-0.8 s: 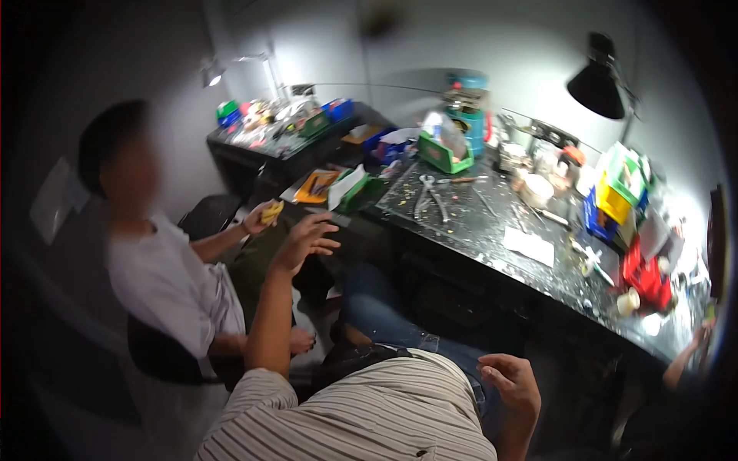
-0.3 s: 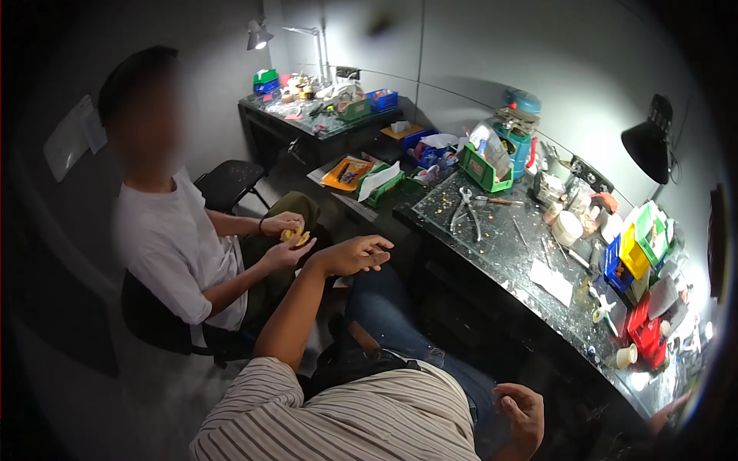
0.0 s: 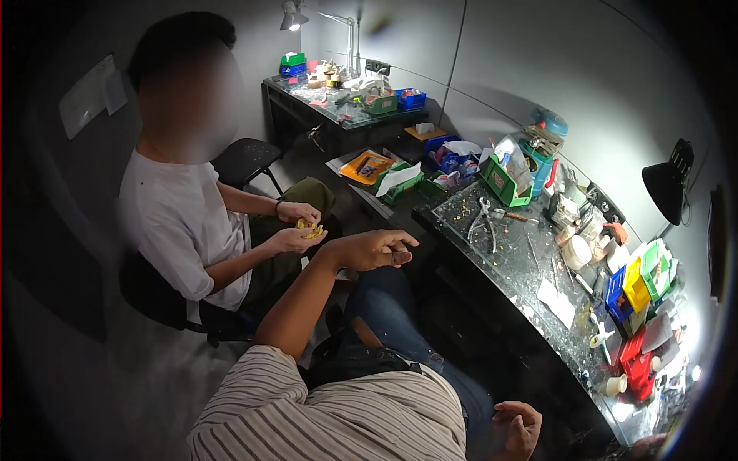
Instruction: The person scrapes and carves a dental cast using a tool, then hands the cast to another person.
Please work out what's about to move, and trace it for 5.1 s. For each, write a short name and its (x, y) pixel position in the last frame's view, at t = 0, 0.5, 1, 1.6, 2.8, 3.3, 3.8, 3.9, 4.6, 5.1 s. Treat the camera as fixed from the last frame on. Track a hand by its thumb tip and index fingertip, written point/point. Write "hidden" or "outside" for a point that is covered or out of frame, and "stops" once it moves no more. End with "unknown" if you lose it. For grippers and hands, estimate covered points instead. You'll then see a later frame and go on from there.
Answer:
left hand: (410, 258)/(416, 246) (424, 287)/(421, 270) (357, 216)/(341, 205) (347, 251)/(319, 226) (412, 274)/(398, 250) (471, 365)/(518, 331) outside (357, 458)/outside outside/(537, 433) outside
right hand: (516, 417)/(504, 403) (512, 413)/(499, 406) (509, 406)/(497, 403) (508, 408)/(498, 405) (479, 383)/(492, 377) stops

